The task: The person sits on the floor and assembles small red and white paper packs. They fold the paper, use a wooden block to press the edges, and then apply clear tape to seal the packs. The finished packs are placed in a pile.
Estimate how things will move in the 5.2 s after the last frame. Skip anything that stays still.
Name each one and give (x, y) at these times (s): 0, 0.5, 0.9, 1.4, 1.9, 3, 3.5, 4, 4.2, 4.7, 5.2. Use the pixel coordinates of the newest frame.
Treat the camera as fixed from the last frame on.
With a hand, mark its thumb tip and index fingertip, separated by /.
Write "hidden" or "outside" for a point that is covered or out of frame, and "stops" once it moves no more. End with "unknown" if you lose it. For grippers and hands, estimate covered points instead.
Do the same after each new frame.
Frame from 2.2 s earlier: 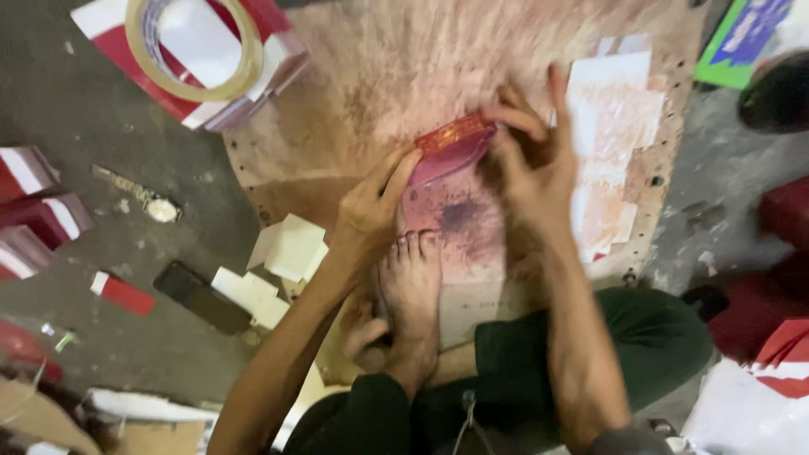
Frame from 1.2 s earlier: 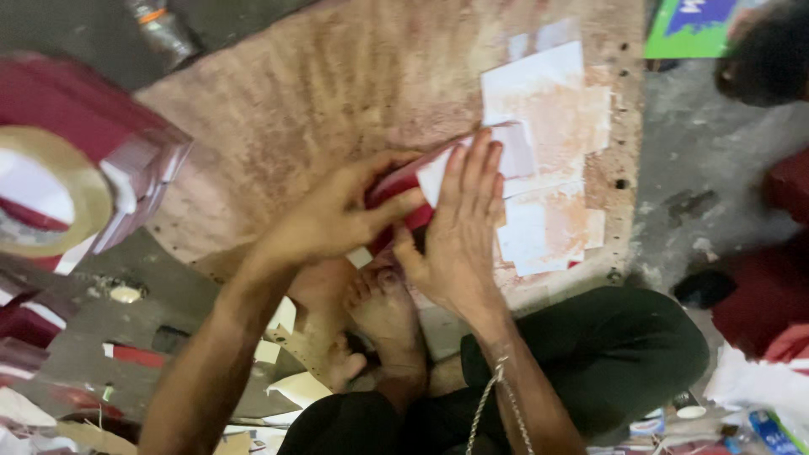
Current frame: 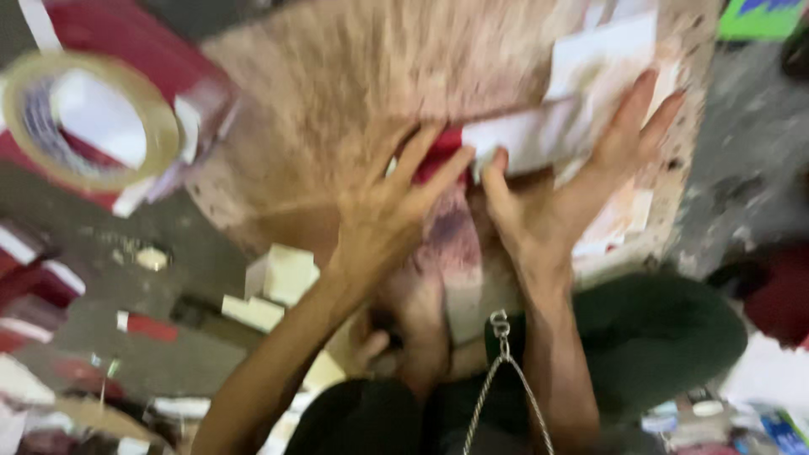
wooden pressing block with dark base: (796, 53) (796, 53) (796, 53) outside outside (591, 160) outside (571, 233) (494, 187) (595, 134) (515, 195)
stack of red and white paper strips: (487, 145) (487, 158) (464, 174) (478, 165) (489, 166) (468, 169) (496, 168) (469, 165) (477, 155) (475, 154) (481, 159)
left hand: (437, 187)/(471, 150) (439, 193)/(473, 153) (449, 212)/(450, 172) (459, 204)/(453, 170) (435, 218)/(460, 157) (456, 208)/(429, 153) (451, 207)/(440, 152) (449, 191)/(421, 128) (454, 193)/(429, 129) (456, 200)/(429, 142) (449, 200)/(436, 143)
right hand: (482, 157)/(604, 102) (477, 157)/(586, 111) (750, 119)/outside outside outside (576, 178)/(620, 146) outside (524, 213)/(567, 154) (479, 210)/(521, 161) (556, 179)/(601, 141) (498, 222)/(526, 182)

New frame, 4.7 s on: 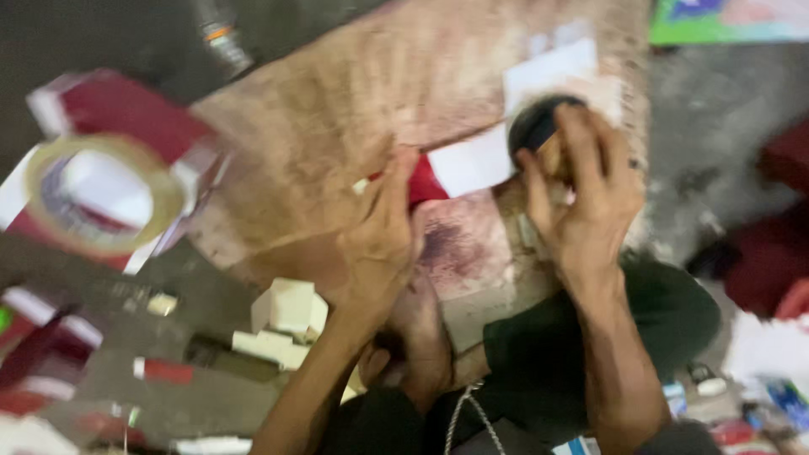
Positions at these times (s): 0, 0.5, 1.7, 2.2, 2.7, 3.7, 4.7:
wooden pressing block with dark base: (549, 142) (483, 203) (513, 187) (769, 39) (787, 43) stops
stack of red and white paper strips: (445, 171) (452, 174) (449, 169) (463, 172) (463, 181) (458, 187) (513, 182)
stack of red and white paper strips: hidden hidden hidden hidden hidden (533, 187) (678, 139)
left hand: (435, 213)/(403, 163) (429, 214)/(410, 164) (440, 202)/(393, 147) (439, 218)/(431, 184) (438, 205)/(427, 164) (410, 216)/(376, 160) (475, 183)/(479, 160)
right hand: (524, 185)/(555, 148) (473, 229)/(491, 191) (489, 201)/(533, 164) (742, 76)/(739, 65) (536, 202)/(526, 143) (565, 199)/(670, 129) (697, 169)/(785, 133)

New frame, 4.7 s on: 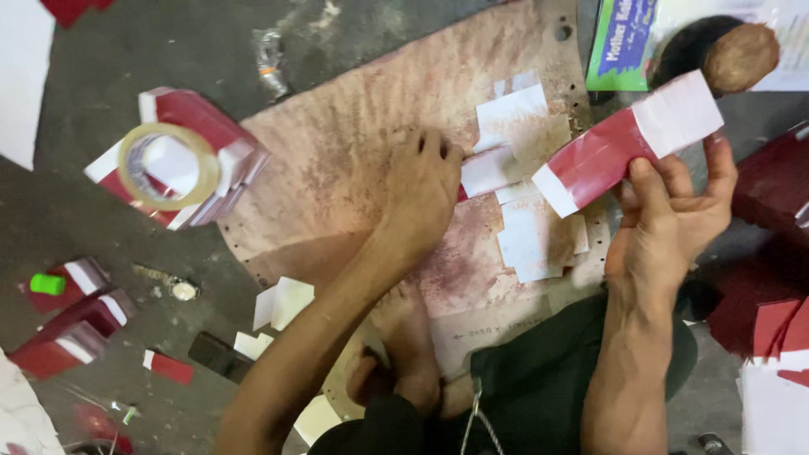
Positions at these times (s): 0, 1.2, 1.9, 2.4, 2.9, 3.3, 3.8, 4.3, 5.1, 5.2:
roll of clear tape: (168, 167) (168, 167) (154, 180) (164, 193) stops
stack of red and white paper strips: (478, 174) (31, 213) (31, 213) (31, 213) hidden hidden hidden hidden hidden hidden
stack of red and white paper strips: (628, 143) (120, 115) (120, 115) (120, 115) (120, 115) hidden hidden hidden hidden hidden
stack of red and white box blanks: hidden hidden (85, 237) (187, 317) (388, 267) (396, 268) (386, 238) (392, 238) (375, 275) (385, 266)
left hand: (446, 176)/(449, 156) (98, 180)/(74, 167) (59, 234)/(15, 218) (145, 327)/(127, 300) (363, 293)/(341, 265) (388, 282)/(378, 261) (386, 267)/(372, 244) (377, 267)/(359, 243) (389, 280)/(393, 263) (395, 282)/(394, 261)
right hand: (632, 160)/(709, 130) (28, 99)/(28, 81) (164, 151)/(145, 130) (284, 194)/(273, 146) (402, 272)/(408, 229) (406, 261)/(413, 225) (400, 252)/(397, 236) (397, 268)/(408, 243) (410, 276)/(416, 264) (412, 274)/(418, 265)

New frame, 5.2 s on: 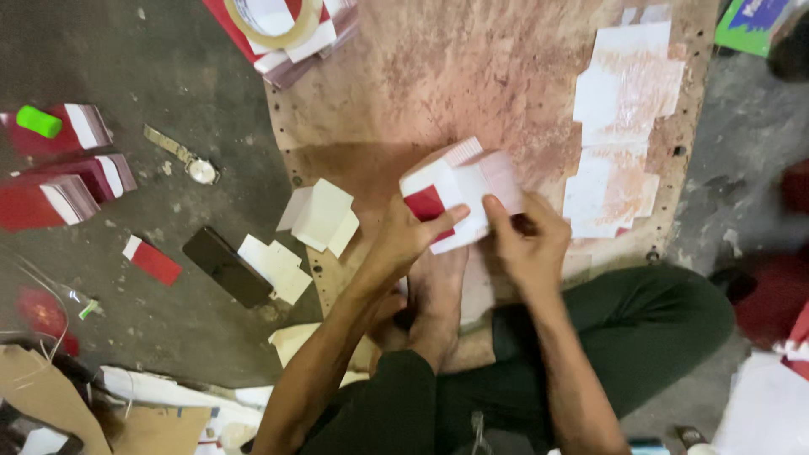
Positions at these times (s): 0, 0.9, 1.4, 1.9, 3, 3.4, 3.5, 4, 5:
wooden pressing block with dark base: (791, 53) hidden hidden hidden hidden hidden hidden outside (617, 187)
stack of red and white box blanks: (458, 196) (500, 208) (531, 188) (530, 189) (549, 167) (546, 175) (540, 173) (533, 193) (531, 184)
left hand: (467, 214)/(463, 196) (476, 223)/(468, 198) (508, 205)/(508, 180) (513, 211)/(493, 162) (521, 219)/(543, 182) (512, 226)/(544, 183) (511, 226)/(545, 185) (520, 228)/(540, 194) (525, 219)/(512, 155)
right hand: (488, 209)/(494, 203) (509, 218)/(521, 216) (532, 205)/(580, 196) (529, 204)/(570, 190) (554, 200)/(610, 169) (535, 199)/(605, 164) (530, 211)/(600, 167) outside (596, 193)/(630, 160)

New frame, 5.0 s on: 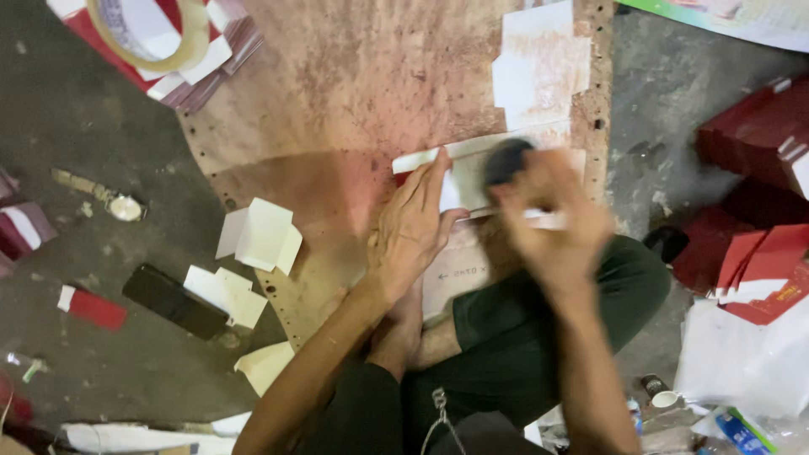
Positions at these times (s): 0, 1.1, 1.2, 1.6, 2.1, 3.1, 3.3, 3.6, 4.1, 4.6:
wooden pressing block with dark base: (516, 174) (514, 192) (527, 160) (548, 193) (488, 183) (527, 184) (558, 166) (528, 170) (551, 197) (464, 168)
stack of red and white box blanks: (465, 174) (455, 172) (452, 172) (455, 156) (472, 169) (452, 165) (464, 180) (465, 164) (474, 170) (450, 158)
left hand: (466, 209)/(441, 148) (442, 217)/(468, 179) (445, 215)/(473, 181) (435, 211)/(463, 167) (443, 216)/(439, 151) (445, 219)/(481, 189) (454, 229)/(462, 194) (448, 225)/(481, 196) (450, 226)/(485, 196) (430, 216)/(407, 142)
right hand: (521, 176)/(547, 139) (504, 175)/(533, 139) (512, 182)/(538, 152) (535, 183)/(552, 154) (474, 191)/(502, 160) (522, 194)/(540, 168) (536, 191)/(548, 168) (520, 198)/(544, 174) (537, 201)/(576, 175) (461, 199)/(487, 165)

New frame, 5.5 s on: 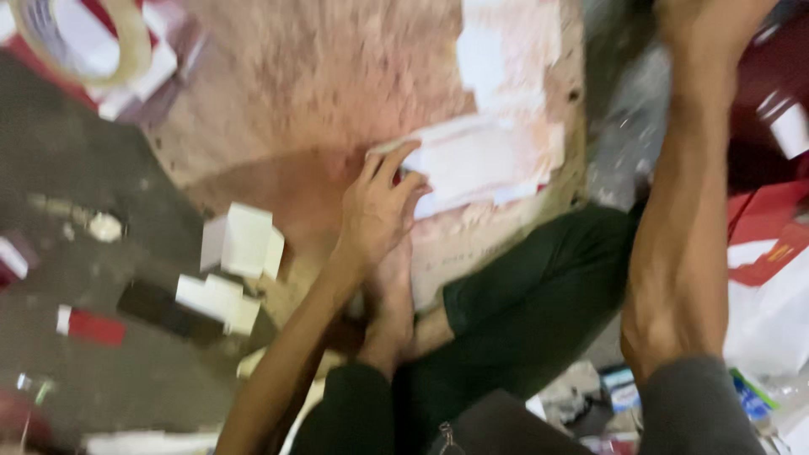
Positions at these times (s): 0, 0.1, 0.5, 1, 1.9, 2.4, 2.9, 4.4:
wooden pressing block with dark base: (628, 2) outside stops
stack of red and white box blanks: (455, 162) (450, 169) (460, 172) (450, 184) (475, 193) (438, 230) (402, 198) (392, 212)
left hand: (427, 199)/(423, 175) (419, 189)/(424, 150) (418, 178)/(421, 155) (280, 166)/(247, 121) (439, 185)/(447, 131) (434, 240)/(431, 206) (392, 225)/(383, 212) (358, 197)/(345, 176)

